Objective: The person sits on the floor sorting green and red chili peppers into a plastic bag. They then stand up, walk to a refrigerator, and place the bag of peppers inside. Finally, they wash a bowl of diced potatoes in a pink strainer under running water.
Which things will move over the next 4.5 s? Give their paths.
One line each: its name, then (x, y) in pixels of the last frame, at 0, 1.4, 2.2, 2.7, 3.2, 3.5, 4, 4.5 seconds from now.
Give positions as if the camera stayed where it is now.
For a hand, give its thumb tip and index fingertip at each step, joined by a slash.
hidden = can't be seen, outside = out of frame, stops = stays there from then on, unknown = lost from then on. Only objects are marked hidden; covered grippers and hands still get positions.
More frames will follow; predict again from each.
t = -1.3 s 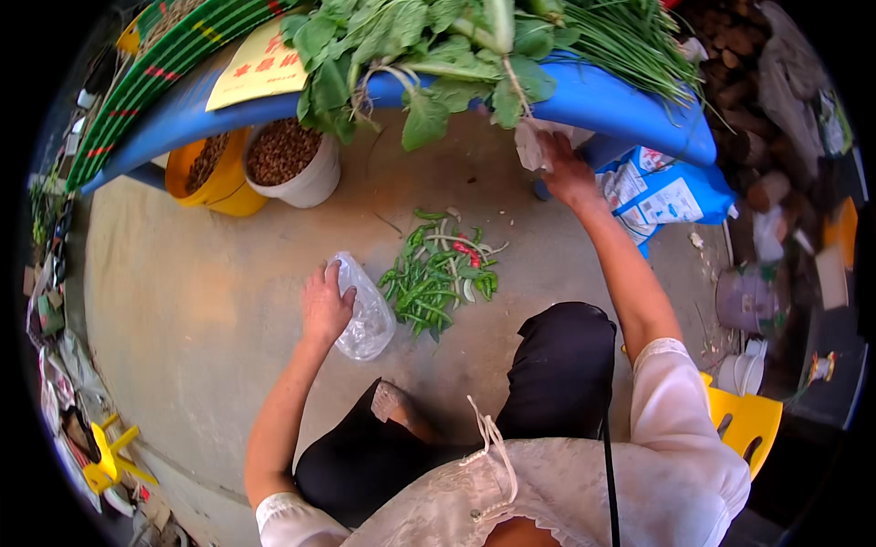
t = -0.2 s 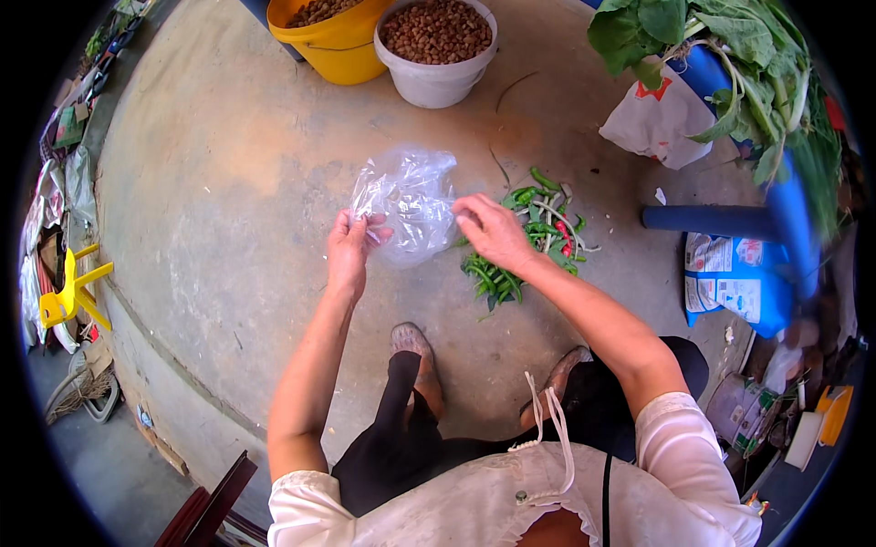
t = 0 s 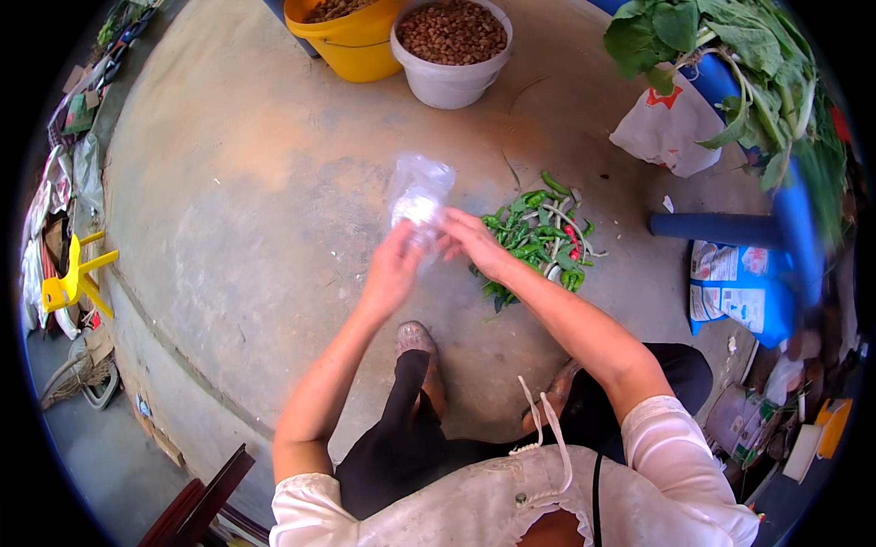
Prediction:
clear plastic bag: (418, 202) (390, 275) stops
bunch of pale long beans: (564, 235) (568, 228) (527, 202) (467, 231) (464, 245) (471, 247) (478, 260) (478, 260)
left hand: (422, 244)/(426, 235) (486, 287)/(506, 262) (465, 290)/(468, 269) (489, 238)/(473, 218) (481, 260)/(482, 263) (489, 260)/(486, 269) (496, 266)/(497, 270) (496, 264)/(497, 268)
right hand: (444, 219)/(430, 219) (586, 229)/(587, 225) (527, 207)/(527, 205) (474, 244)/(470, 229) (561, 207)/(563, 196) (576, 221)/(573, 214) (570, 249)/(579, 247) (558, 266)/(557, 248)

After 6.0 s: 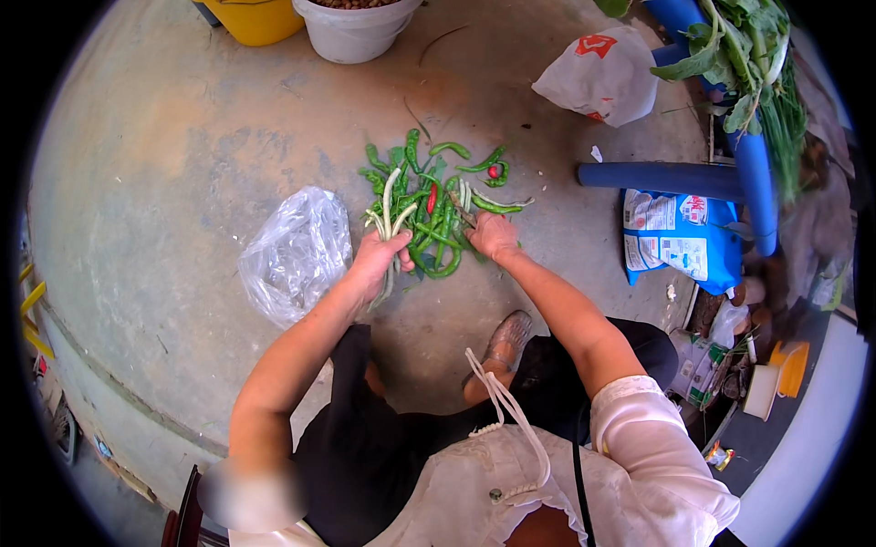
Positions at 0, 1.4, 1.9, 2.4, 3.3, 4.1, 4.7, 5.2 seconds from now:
bunch of pale long beans: (387, 227) (405, 202) (485, 178) (772, 175) outside hidden hidden hidden
left hand: (408, 233)/(408, 237) (382, 165)/(421, 174) (425, 161)/(485, 161) (494, 264)/(503, 281) (439, 250)/(448, 253) (397, 235)/(391, 212) (399, 242)/(397, 231) (388, 222)/(395, 215)
right hand: (467, 234)/(480, 228) (407, 194)/(407, 187) (517, 215)/(511, 184) (827, 199)/(825, 180) unknown

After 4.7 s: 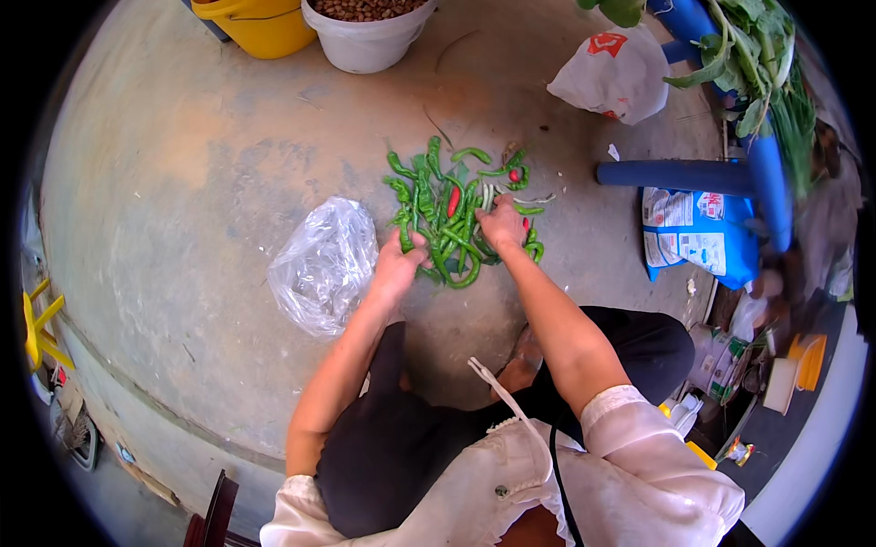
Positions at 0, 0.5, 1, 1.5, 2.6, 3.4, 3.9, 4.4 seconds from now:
clear plastic bag: (323, 265) (323, 265) (323, 265) (323, 265) (323, 265) (343, 264) (365, 262) (370, 261)
few green chili peppers: (407, 235) (400, 240) (411, 247) (411, 246) (318, 248) (328, 282) stops
handful of green chili peppers: hidden hidden hidden hidden hidden hidden (438, 189) (456, 204)
left hand: (425, 249)/(422, 237) (414, 230)/(420, 223) (426, 237)/(432, 232) (430, 239)/(434, 233) (314, 210)/(334, 201) (303, 269)/(285, 256) (305, 260)/(304, 260) (319, 265)/(314, 257)
right hand: (480, 211)/(496, 209) (520, 198)/(530, 198) (495, 202)/(504, 196) (489, 217)/(499, 210) (481, 217)/(496, 227) (450, 249)/(457, 224) (433, 200)/(454, 171) (449, 210)/(448, 193)

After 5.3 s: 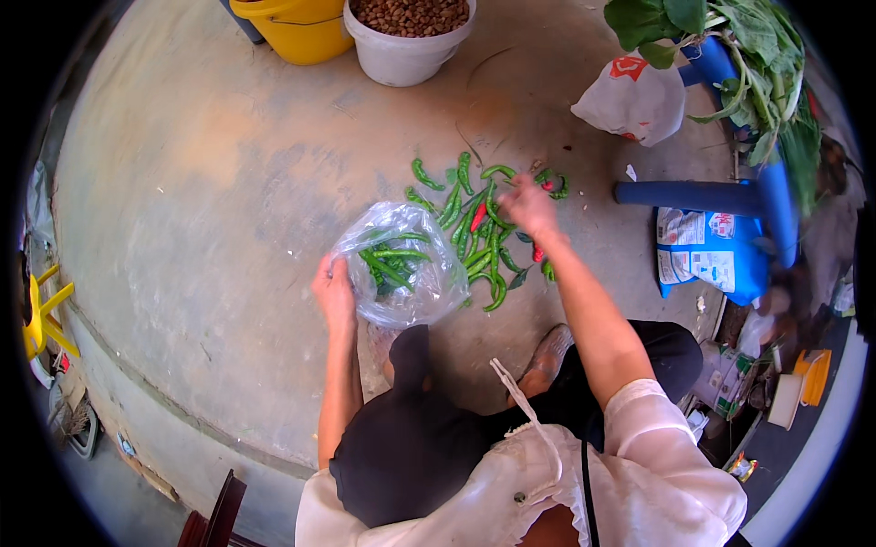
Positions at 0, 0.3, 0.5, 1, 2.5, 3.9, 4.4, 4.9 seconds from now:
handful of curved green chili peppers: (498, 171) (504, 176) (501, 177) (454, 195) hidden hidden hidden hidden
handful of long green chili peppers: hidden hidden hidden hidden (450, 212) (480, 233) (500, 192) hidden
right hand: (514, 194)/(531, 174) (515, 205)/(517, 185) (518, 189)/(521, 176) (469, 207)/(467, 211) (453, 184)/(448, 169) (492, 250)/(473, 237) (502, 218)/(498, 200) (491, 202)/(489, 194)

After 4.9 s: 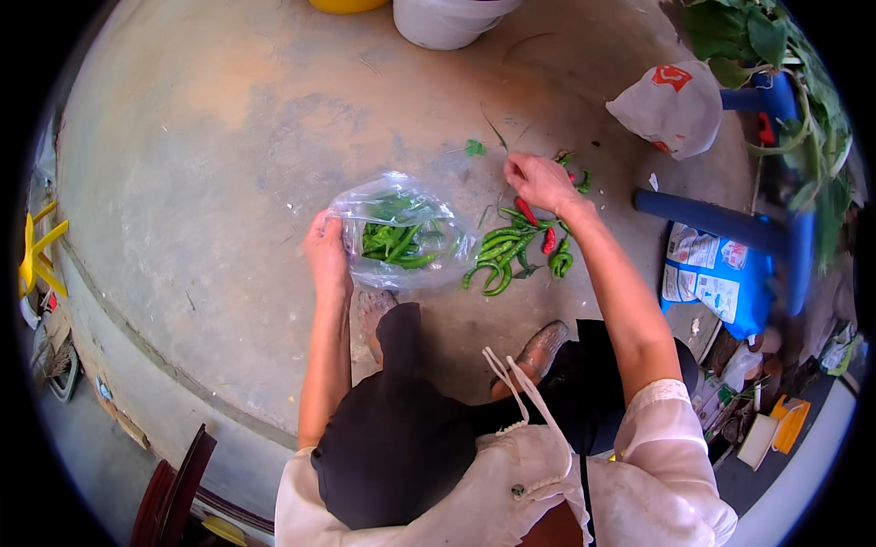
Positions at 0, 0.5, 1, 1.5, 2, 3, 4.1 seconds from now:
clear plastic bag: (402, 232) (410, 232) (407, 233) (405, 231) (406, 231) (408, 233) (378, 231)
handful of slender green chili peppers: hidden hidden (510, 227) (510, 227) (502, 238) (525, 212) hidden
left hand: (337, 214)/(346, 209) (349, 210)/(357, 208) (348, 209)/(356, 208) (346, 211)/(354, 208) (346, 207)/(354, 205) (346, 211)/(353, 208) (307, 219)/(317, 208)
right hand: (508, 183)/(507, 175) (534, 243)/(523, 224) (557, 214)/(552, 211) (512, 212)/(512, 195) (520, 240)/(509, 226) (552, 230)/(548, 225) (526, 236)/(528, 230)

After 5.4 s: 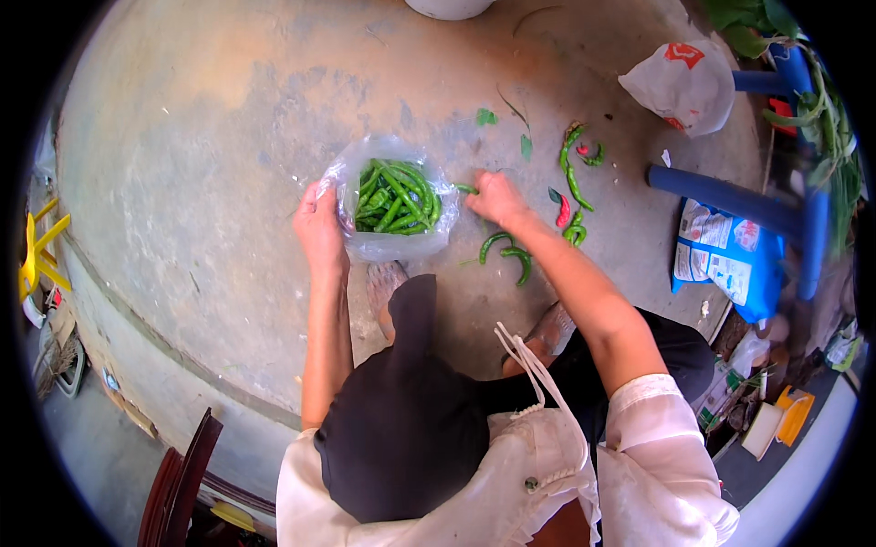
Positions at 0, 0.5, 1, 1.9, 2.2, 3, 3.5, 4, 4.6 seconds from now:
clear plastic bag: (391, 198) (392, 197) (388, 201) (398, 177) stops
handful of green and red chili peppers: (578, 155) (578, 155) (578, 155) (584, 158) (584, 149) (578, 128) hidden hidden hidden
red chili with curled green chilies: (569, 224) (569, 224) (569, 224) (569, 224) (569, 224) (569, 224) (569, 224) (572, 230) (420, 152)
right hand: (476, 196)/(482, 184) (517, 251)/(506, 238) (437, 191)/(445, 162) (582, 189)/(593, 184) (586, 152)/(600, 161) (555, 131)/(560, 131) (550, 161)/(555, 155) (567, 220)/(580, 211) (450, 158)/(465, 129)

